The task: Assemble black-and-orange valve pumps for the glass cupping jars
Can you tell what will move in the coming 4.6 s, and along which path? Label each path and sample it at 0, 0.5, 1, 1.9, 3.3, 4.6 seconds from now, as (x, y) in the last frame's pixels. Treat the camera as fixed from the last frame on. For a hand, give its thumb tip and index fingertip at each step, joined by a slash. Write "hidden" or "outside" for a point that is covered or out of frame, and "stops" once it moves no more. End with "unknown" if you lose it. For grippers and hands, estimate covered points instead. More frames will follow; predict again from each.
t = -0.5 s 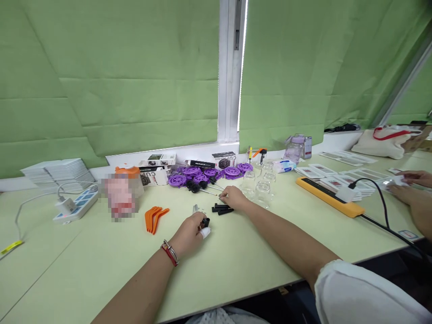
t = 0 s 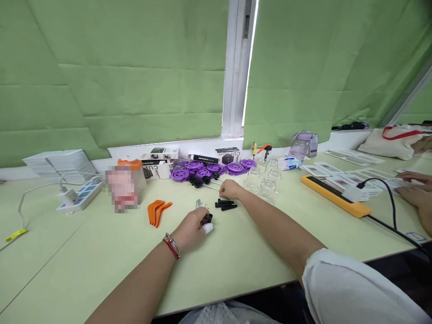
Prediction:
black plastic pump body: (208, 218) (206, 217) (204, 218) (205, 218) (202, 217) (185, 241)
left hand: (211, 225)/(210, 223) (211, 224)/(209, 222) (210, 224)/(208, 221) (210, 224)/(208, 222) (209, 223)/(208, 219) (192, 207)/(194, 206)
right hand: (222, 197)/(221, 196) (218, 194)/(217, 196) (205, 214)/(205, 214) (233, 193)/(229, 190) (206, 216)/(201, 214) (232, 210)/(231, 207)

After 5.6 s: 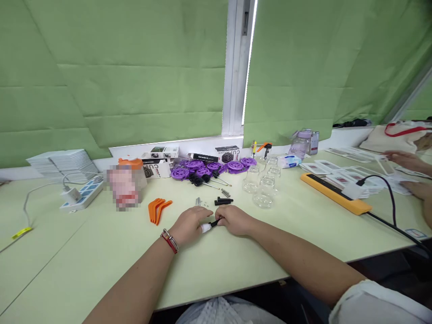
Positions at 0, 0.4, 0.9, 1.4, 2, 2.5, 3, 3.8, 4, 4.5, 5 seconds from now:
black plastic pump body: (215, 222) (211, 222) (207, 215) (206, 217) (207, 220) (205, 217) stops
left hand: (209, 224)/(214, 217) (209, 226)/(217, 223) (204, 221)/(212, 211) (213, 220)/(212, 221) (214, 225)/(215, 222) (212, 222)/(212, 223) stops
right hand: (219, 223)/(217, 222) (217, 221)/(216, 221) (212, 225)/(213, 225) (224, 201)/(221, 198) (228, 200)/(224, 198) (224, 198)/(223, 198) (220, 197)/(219, 198) (215, 193)/(213, 195) (228, 189)/(226, 190) (230, 192)/(228, 193) (234, 190)/(230, 182)

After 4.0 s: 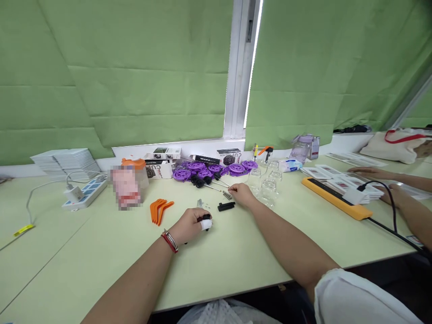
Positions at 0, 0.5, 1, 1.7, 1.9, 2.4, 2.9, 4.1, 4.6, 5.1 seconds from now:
black plastic pump body: (206, 218) (206, 217) (206, 217) (205, 218) (204, 218) (200, 218) (193, 228) (191, 235) stops
black plastic pump body: (226, 208) (226, 208) (226, 208) (226, 208) (226, 208) (226, 208) (226, 208) (223, 212) (213, 218) (208, 218)
left hand: (212, 222)/(211, 226) (212, 223)/(211, 226) (211, 222)/(211, 225) (210, 222)/(208, 227) (209, 222)/(208, 225) (200, 211)/(199, 216) (190, 200)/(191, 207) (198, 205)/(200, 208) (210, 215)/(210, 213) (214, 222)/(211, 221)
right hand: (229, 191)/(227, 192) (231, 194)/(229, 195) (236, 193)/(231, 184) (206, 214)/(203, 207) (206, 216)/(203, 214) (203, 235)/(196, 205) (188, 245)/(195, 223) (225, 217)/(224, 213) (209, 214)/(208, 214) (225, 198)/(223, 197)

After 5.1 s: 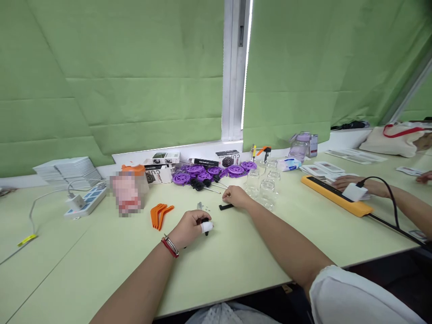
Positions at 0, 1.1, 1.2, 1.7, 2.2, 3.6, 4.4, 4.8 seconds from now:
black plastic pump body: (205, 222) (204, 223) (205, 224) (205, 223) (205, 222) (204, 227) (198, 230) (195, 234)
left hand: (214, 225)/(211, 225) (214, 228)/(210, 228) (213, 228)/(211, 228) (213, 228)/(211, 226) (213, 228)/(212, 227) (208, 221)/(210, 222) (202, 218)/(206, 222) (199, 223)/(202, 221)
right hand: (225, 200)/(223, 200) (207, 222)/(205, 220) (207, 222)/(204, 220) (231, 194)/(229, 196) (231, 198)/(228, 195) (214, 238)/(201, 220) (203, 243)/(203, 222) (197, 242)/(202, 223)

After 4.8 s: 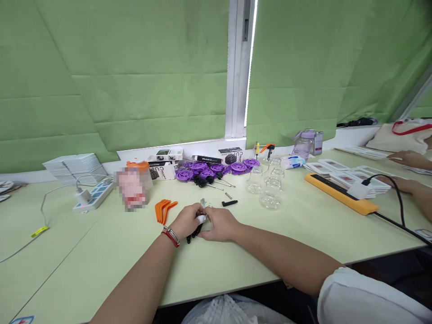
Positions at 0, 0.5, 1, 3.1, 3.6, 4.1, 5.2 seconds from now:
black plastic pump body: (229, 202) (229, 202) (225, 203) (207, 212) (206, 212) (204, 214) (207, 212)
small metal piston rod: (229, 195) (229, 195) hidden hidden (229, 193) (223, 194) (212, 206)
left hand: (202, 218)/(205, 216) (196, 215)/(195, 217) (200, 216)/(201, 217) (208, 216)/(209, 216) stops
right hand: (200, 236)/(204, 218) (197, 238)/(201, 217) (217, 210)/(218, 200) (210, 208)/(205, 211) (229, 195)/(227, 191) (221, 196)/(214, 191) (210, 210)/(206, 206)

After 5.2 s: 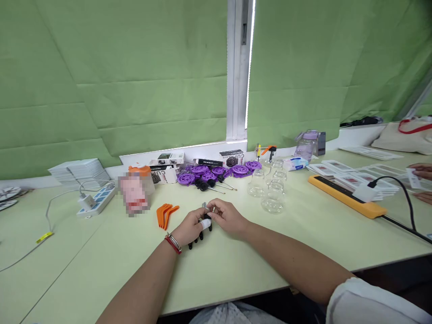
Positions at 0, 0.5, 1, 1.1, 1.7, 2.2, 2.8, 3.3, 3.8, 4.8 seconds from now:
black plastic pump body: (190, 246) (190, 246) (190, 246) (190, 246) (192, 241) (210, 245) (230, 209) stops
black plastic pump body: (207, 219) (207, 220) (205, 231) (205, 231) hidden hidden hidden hidden hidden (237, 209)
bunch of orange levers: (165, 214) (165, 214) (165, 214) (165, 214) (165, 214) (165, 214) (165, 214) (165, 214) (178, 207) (177, 213)
left hand: (211, 221)/(213, 220) (209, 217)/(212, 216) (206, 213)/(208, 213) (206, 214)/(208, 212) (186, 205)/(191, 200) (185, 205)/(190, 200) (186, 205)/(191, 202) (185, 204)/(186, 199) (179, 211)/(182, 203) (176, 203)/(175, 198)
right hand: (211, 215)/(207, 210) (213, 232)/(203, 212) (209, 239)/(207, 222) (209, 238)/(206, 224) (193, 251)/(184, 233) (211, 256)/(198, 237) (230, 216)/(221, 205) (231, 218)/(221, 204) (231, 215)/(224, 200) (229, 198)/(225, 188)

